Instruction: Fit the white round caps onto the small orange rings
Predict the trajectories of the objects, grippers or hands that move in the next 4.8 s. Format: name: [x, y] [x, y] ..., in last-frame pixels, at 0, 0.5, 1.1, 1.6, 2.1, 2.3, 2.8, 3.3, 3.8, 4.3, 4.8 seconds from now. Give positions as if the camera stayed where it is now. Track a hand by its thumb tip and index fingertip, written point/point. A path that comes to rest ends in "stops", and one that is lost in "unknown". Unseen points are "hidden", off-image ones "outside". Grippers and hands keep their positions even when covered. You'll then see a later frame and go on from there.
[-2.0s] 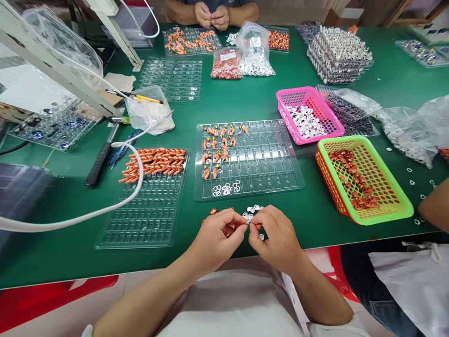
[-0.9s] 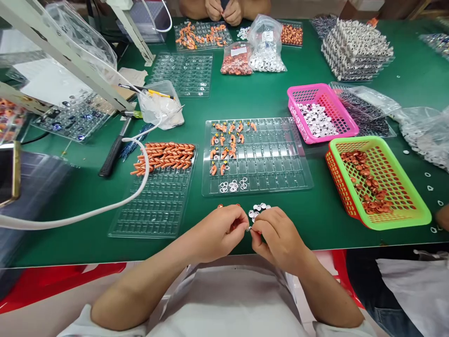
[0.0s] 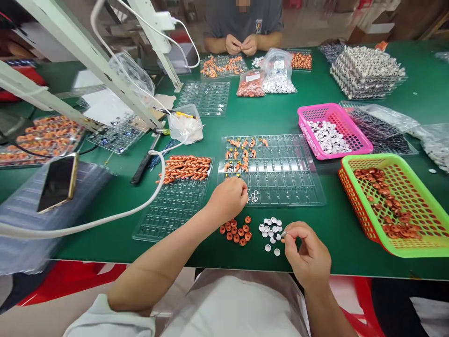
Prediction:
small orange toy figure: [283, 238] [287, 241] [285, 240] [289, 241] [288, 240] [289, 240] [275, 244] [270, 241] [271, 234] stops
left hand: [241, 191]/[244, 194] [236, 174]/[232, 179] [240, 217]/[247, 213] [262, 226]/[264, 226] [261, 224]/[264, 230] [264, 226]/[269, 229] [272, 230]/[276, 229] [266, 234]/[272, 226] [264, 236]/[270, 232] [264, 237]/[271, 235] [266, 236]/[272, 236]
right hand: [289, 236]/[288, 242] [292, 238]/[291, 244] [291, 239]/[290, 244] [293, 239]/[293, 244] [292, 238]/[292, 244] [293, 240]/[292, 245] [280, 252]/[277, 256] [274, 248]/[271, 252] [276, 235]/[275, 242] stops

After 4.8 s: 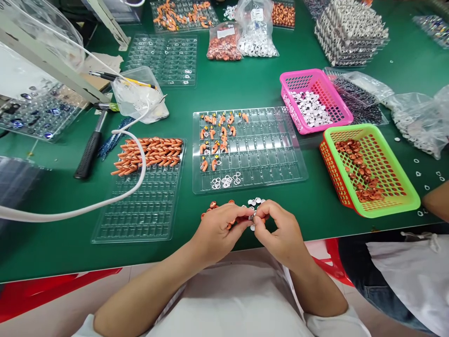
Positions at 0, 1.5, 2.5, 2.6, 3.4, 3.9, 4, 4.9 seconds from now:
small orange toy figure: [255, 216] [256, 218] [255, 216] [255, 217] [257, 217] [257, 218] [257, 218] [254, 230]
left hand: [250, 219]/[256, 218] [250, 219]/[252, 216] [249, 223]/[251, 220] [248, 224]/[250, 221] [253, 219]/[257, 215] [251, 222]/[254, 217] [250, 221]/[253, 217] [242, 226]/[252, 224]
right hand: [259, 219]/[260, 225] [255, 223]/[256, 214] [257, 222]/[255, 213] [257, 223]/[255, 214] [259, 220]/[254, 214] [257, 222]/[256, 210] [261, 222]/[257, 208] [262, 228]/[259, 230]

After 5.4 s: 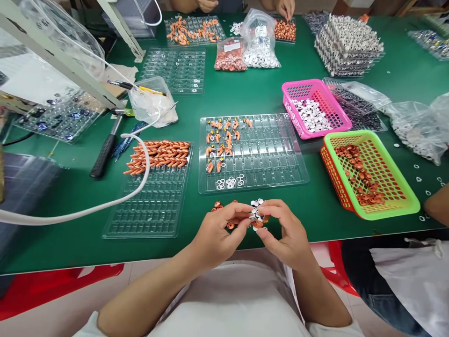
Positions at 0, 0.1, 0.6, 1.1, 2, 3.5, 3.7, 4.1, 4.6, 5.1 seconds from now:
small orange toy figure: [258, 223] [258, 221] [269, 221] [263, 226] [250, 228] [255, 216] [255, 217] [254, 218] [252, 225] [252, 221]
small orange ring: hidden hidden hidden [236, 217] [245, 214] [248, 217] stops
left hand: [248, 220]/[255, 213] [249, 221]/[253, 210] [228, 214]/[235, 207] [233, 220]/[236, 222] [245, 219]/[253, 212] [250, 220]/[256, 215] [250, 220]/[257, 216] [249, 219]/[260, 216] [248, 224]/[261, 222] [251, 224]/[256, 216]
right hand: [259, 228]/[258, 216] [257, 226]/[255, 217] [273, 220]/[272, 222] [267, 224]/[267, 229] [255, 234]/[251, 234] [258, 216]/[260, 224] [258, 216]/[259, 224] [256, 217]/[259, 224] stops

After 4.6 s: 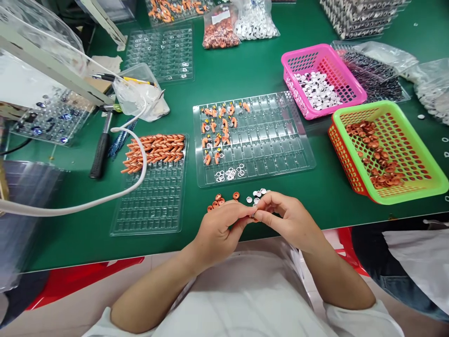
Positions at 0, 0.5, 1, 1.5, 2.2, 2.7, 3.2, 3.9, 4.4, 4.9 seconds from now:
small orange toy figure: [254, 217] [254, 213] [253, 214] [251, 215] [255, 208] [261, 210] stops
left hand: [249, 217]/[262, 214] [253, 217]/[257, 208] [251, 213]/[254, 208] [251, 215]/[255, 210] [253, 205]/[253, 203] [260, 211]/[261, 206] [256, 214]/[257, 210] [254, 210]/[258, 206] [250, 213]/[257, 213] [257, 216]/[262, 213]
right hand: [255, 212]/[256, 214] [257, 210]/[257, 215] [259, 208]/[255, 215] [257, 212]/[257, 221] [257, 213]/[253, 207] [267, 213]/[259, 204] [266, 213]/[257, 206] [265, 212]/[261, 199] [263, 217]/[260, 205] [264, 215]/[258, 211]

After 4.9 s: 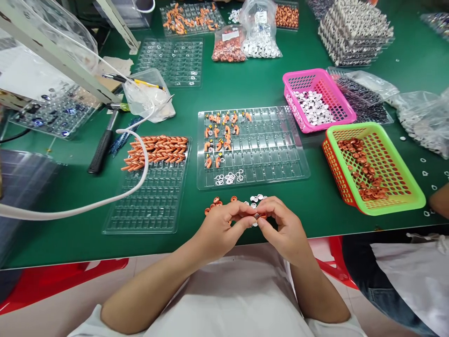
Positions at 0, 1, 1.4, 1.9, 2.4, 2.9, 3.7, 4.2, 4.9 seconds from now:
left hand: [255, 219]/[259, 217] [250, 222]/[260, 221] [254, 219]/[257, 214] [255, 222]/[259, 212] [261, 224]/[263, 219] [257, 223]/[261, 218] [253, 212]/[251, 210] [254, 212]/[253, 209] [249, 212]/[252, 211]

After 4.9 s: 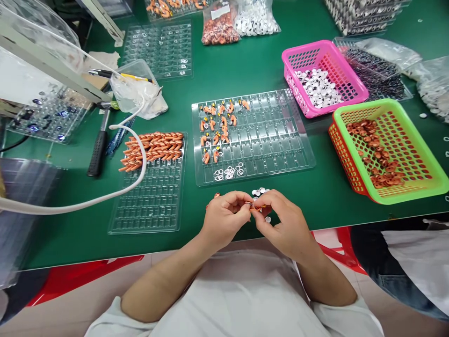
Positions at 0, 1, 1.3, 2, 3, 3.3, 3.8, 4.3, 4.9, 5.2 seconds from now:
small orange toy figure: [254, 207] [259, 208] [262, 210] [254, 228] [257, 206] stops
left hand: [251, 207]/[253, 206] [251, 209]/[256, 209] [253, 211]/[258, 209] [257, 228]/[266, 214] [256, 210]/[258, 206] [255, 209]/[264, 204] [262, 211]/[265, 207] [259, 209]/[260, 203] [255, 206]/[261, 202] [260, 205]/[264, 199]
right hand: [258, 212]/[254, 212] [260, 215]/[262, 198] [261, 218]/[263, 200] [263, 226]/[250, 225] [263, 208]/[260, 206] [264, 210]/[263, 206] [269, 202]/[265, 203] [269, 206]/[263, 205] [267, 203]/[263, 203] [265, 207]/[261, 204]

